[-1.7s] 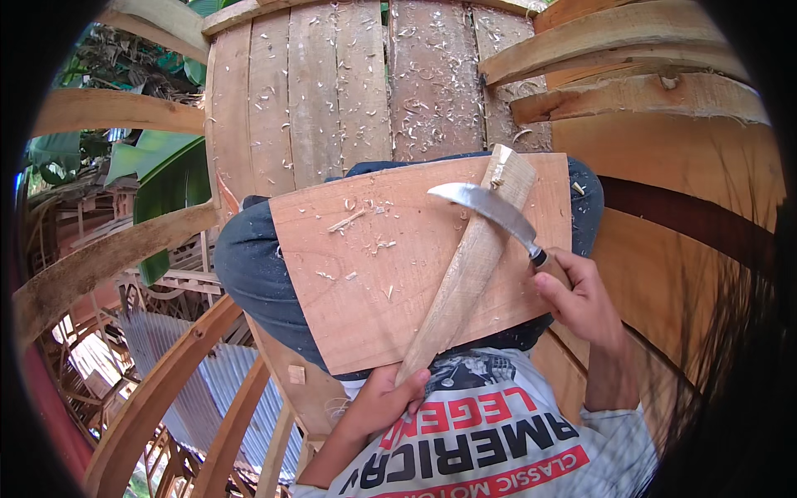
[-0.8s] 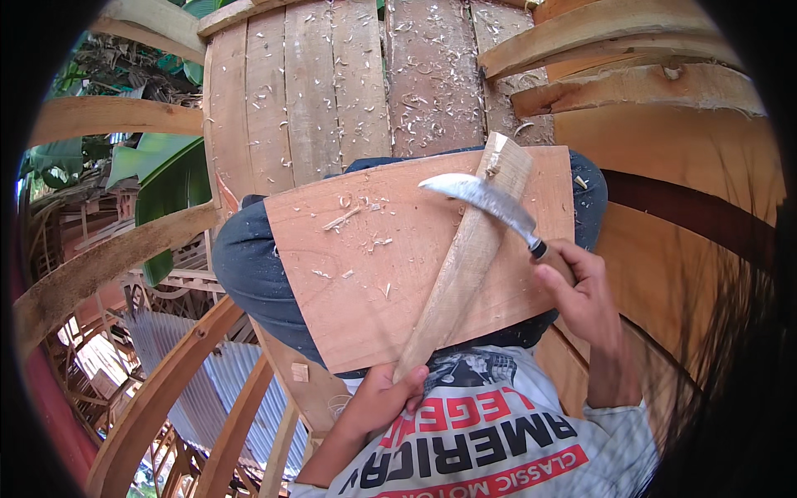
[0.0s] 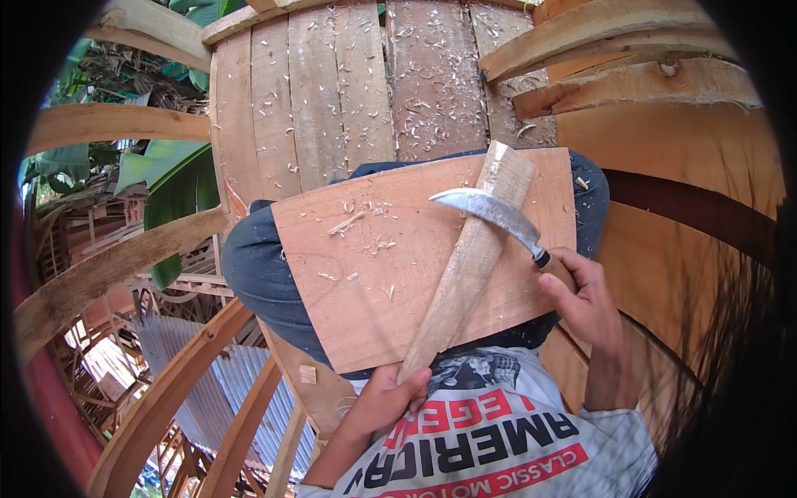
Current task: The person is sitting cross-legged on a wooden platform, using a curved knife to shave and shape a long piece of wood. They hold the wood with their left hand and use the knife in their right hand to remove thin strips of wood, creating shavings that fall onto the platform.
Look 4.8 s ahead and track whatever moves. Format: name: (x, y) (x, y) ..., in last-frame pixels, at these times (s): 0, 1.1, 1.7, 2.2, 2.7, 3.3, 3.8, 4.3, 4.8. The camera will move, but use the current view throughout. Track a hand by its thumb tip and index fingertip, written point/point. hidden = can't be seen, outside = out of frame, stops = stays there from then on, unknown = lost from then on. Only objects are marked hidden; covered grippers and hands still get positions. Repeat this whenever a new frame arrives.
curved knife: (508, 219) (469, 261) (624, 128) (508, 221) (549, 170) (493, 227) (602, 126) (520, 218) (535, 232)
long tapered piece of wood: (470, 261) (426, 230) (453, 258) (415, 167) (452, 212) (420, 162) (453, 220) (435, 186) (457, 188)
left hand: (427, 368)/(423, 389) (399, 369)/(394, 373) (407, 382)/(399, 374) (385, 346)/(370, 330) (407, 369)/(395, 367) (395, 346)/(363, 332) (415, 373)/(388, 369) (408, 366)/(377, 359) (414, 363)/(379, 358)
right hand: (534, 290)/(531, 282) (498, 289)/(521, 280) (622, 167)/(623, 192) (527, 249)/(548, 238) (549, 197)/(585, 200) (502, 256)/(530, 242) (621, 150)/(629, 184) (546, 232)/(577, 237) (555, 257)/(587, 256)

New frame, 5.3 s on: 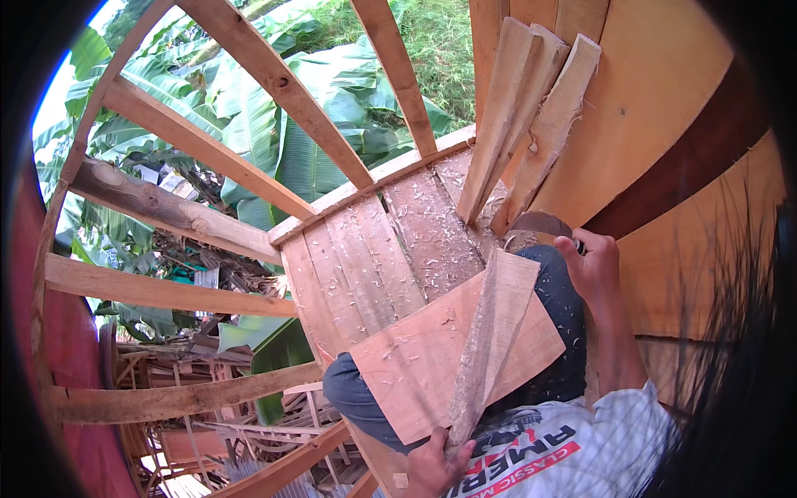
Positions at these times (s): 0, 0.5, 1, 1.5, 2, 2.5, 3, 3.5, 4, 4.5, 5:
curved knife: (548, 224) (516, 279) (555, 201) (504, 286) (501, 310) (519, 296) (538, 217) (459, 352) (448, 324) (469, 357) (491, 314)
long tapered piece of wood: (488, 345) (466, 325) (476, 341) (467, 333) (467, 331) (457, 336) (500, 343) (416, 342) (434, 349) (437, 358) (436, 376)
left hand: (464, 437)/(443, 438) (466, 429)/(446, 433) (462, 438)/(445, 440) (466, 436)/(446, 436) (468, 436)/(449, 436) (464, 437)/(446, 435) (478, 445)/(456, 441) (434, 439)/(429, 440) (435, 434)/(413, 420) (439, 396)/(442, 381) (449, 419)/(446, 403)
right hand: (542, 252)/(574, 262) (522, 293)/(560, 289) (546, 232)/(576, 251) (516, 289)/(553, 286) (511, 320)/(550, 308) (529, 303)/(565, 300) (541, 245)/(574, 257) (472, 360)/(498, 344) (427, 369)/(423, 350) (472, 369)/(499, 350) (499, 315)/(538, 300)

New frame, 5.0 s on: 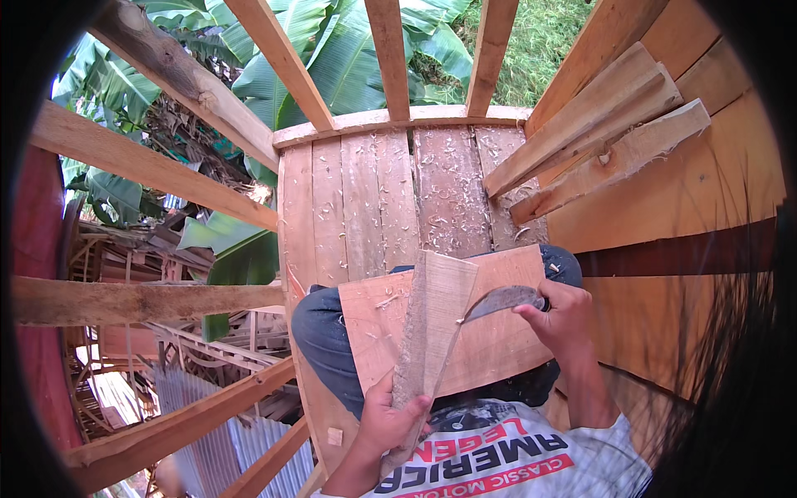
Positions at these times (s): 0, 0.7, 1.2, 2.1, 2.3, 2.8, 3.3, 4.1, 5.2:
curved knife: (504, 298) (490, 317) (478, 331) (569, 232) (479, 348) (535, 279) (549, 229) (497, 301) (499, 327)
long tapered piece of wood: (427, 345) (431, 349) (432, 348) (466, 374) (441, 350) (448, 359) (464, 373) (438, 342) (452, 291)
left hand: (431, 396)/(427, 377) (448, 406)/(429, 378) (445, 404)/(428, 378) (457, 418)/(441, 387) (448, 403)/(430, 374) (449, 411)/(433, 383) (455, 416)/(439, 385) (438, 405)/(435, 371) (433, 382)/(407, 367)
right hand: (516, 302)/(552, 301) (490, 330)/(537, 316) (493, 331)/(534, 320) (547, 265)/(579, 278) (490, 352)/(531, 334) (517, 304)/(545, 309) (542, 272)/(566, 286) (460, 338)/(457, 338) (500, 336)/(487, 344)

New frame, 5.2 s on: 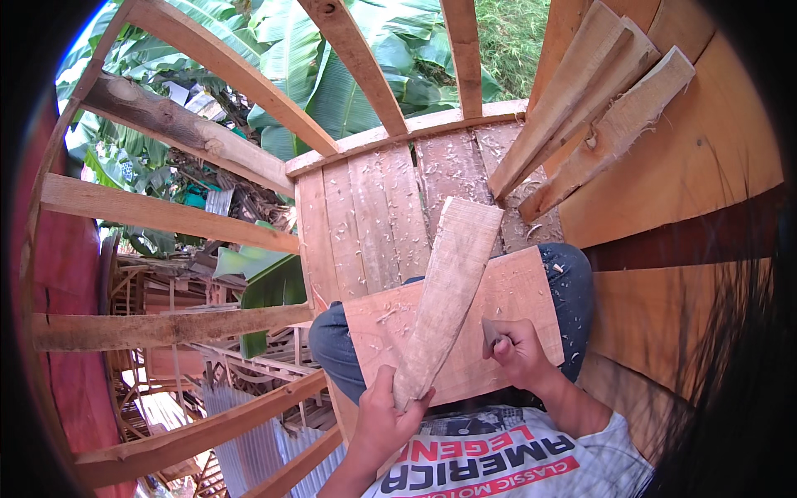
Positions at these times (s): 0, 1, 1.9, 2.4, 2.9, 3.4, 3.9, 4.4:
curved knife: (492, 335) (474, 335) (521, 311) (540, 352) (498, 332) (503, 313) (488, 305) (473, 319)
long tapered piece of wood: (446, 301) (449, 317) (479, 325) (471, 317) (463, 314) (460, 320) (443, 321) (436, 321)
left hand: (429, 391)/(405, 376) (438, 410)/(405, 393) (454, 415)/(422, 394) (457, 404)/(431, 388) (448, 405)/(423, 389) (446, 414)/(426, 398) (432, 414)/(416, 403) (419, 405)/(400, 388)
right hand: (488, 345)/(485, 352) (484, 336)/(528, 325) (516, 327)/(546, 326) (527, 352)/(539, 352) (499, 346)/(542, 333) (501, 326)/(554, 315) (488, 316)/(543, 303) (505, 364)/(505, 361)

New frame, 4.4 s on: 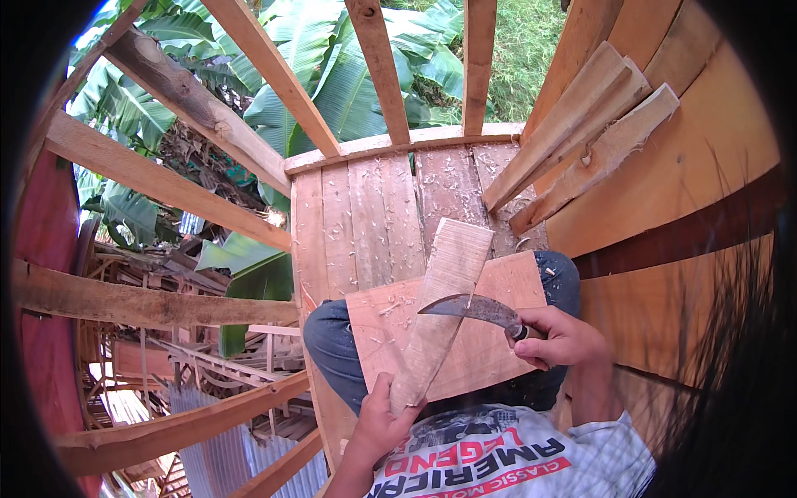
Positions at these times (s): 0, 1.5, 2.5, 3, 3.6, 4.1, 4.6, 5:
curved knife: (483, 309) (517, 297) (503, 288) (543, 270) (496, 307) (610, 236) (505, 295) (523, 286)
long tapered piece of wood: (440, 316) (476, 304) (460, 305) (459, 306) (466, 310) (455, 320) (459, 320) (476, 311)
left hand: (421, 400)/(401, 383) (432, 390)/(422, 371) (424, 389)/(413, 372) (430, 391)/(418, 376) (430, 392)/(420, 375) (432, 399)/(422, 384) (431, 399)/(421, 384) (440, 394)/(431, 377)
right hand: (515, 350)/(513, 349) (505, 320)/(518, 321) (504, 320)/(519, 319) (525, 298)/(534, 297) (503, 334)/(514, 327) (561, 272)/(567, 277) (512, 333)/(519, 326) (521, 300)/(526, 301)

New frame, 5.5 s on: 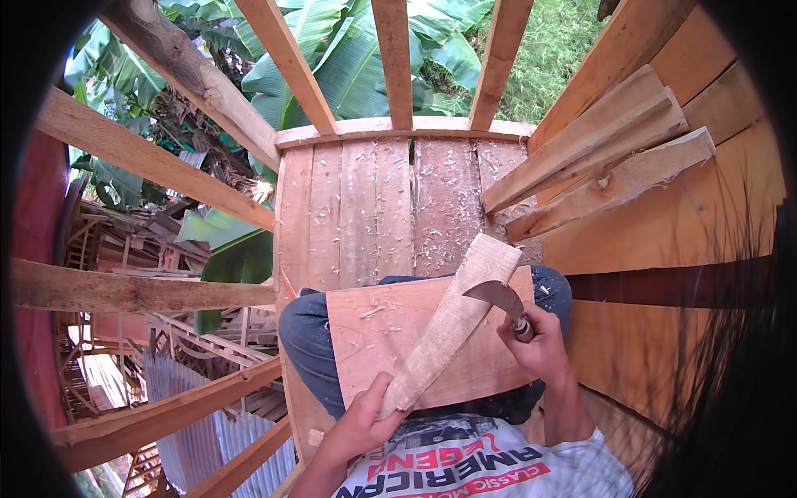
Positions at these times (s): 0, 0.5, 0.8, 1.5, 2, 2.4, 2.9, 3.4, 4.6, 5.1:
curved knife: (502, 296) (520, 300) (527, 300) (490, 313) (494, 307) (476, 335) (486, 302) (529, 279) (519, 288) (473, 310)
long tapered piece of wood: (452, 322) (466, 322) (448, 327) (442, 330) (443, 329) (436, 327) (433, 323) (435, 331) (426, 325) (425, 326)
left hand: (412, 406)/(406, 388) (421, 407)/(414, 389) (417, 409)/(408, 390) (402, 409)/(392, 390) (402, 409)/(393, 387) (396, 407)/(387, 386) stops
right hand: (503, 332)/(508, 329) (517, 311)/(522, 313) (517, 321)/(519, 326) (496, 346)/(501, 343) (500, 344)/(502, 336) (493, 350)/(497, 331) (489, 342)/(498, 329) (508, 328)/(510, 328) (503, 328)/(506, 331) (483, 365)/(478, 369)

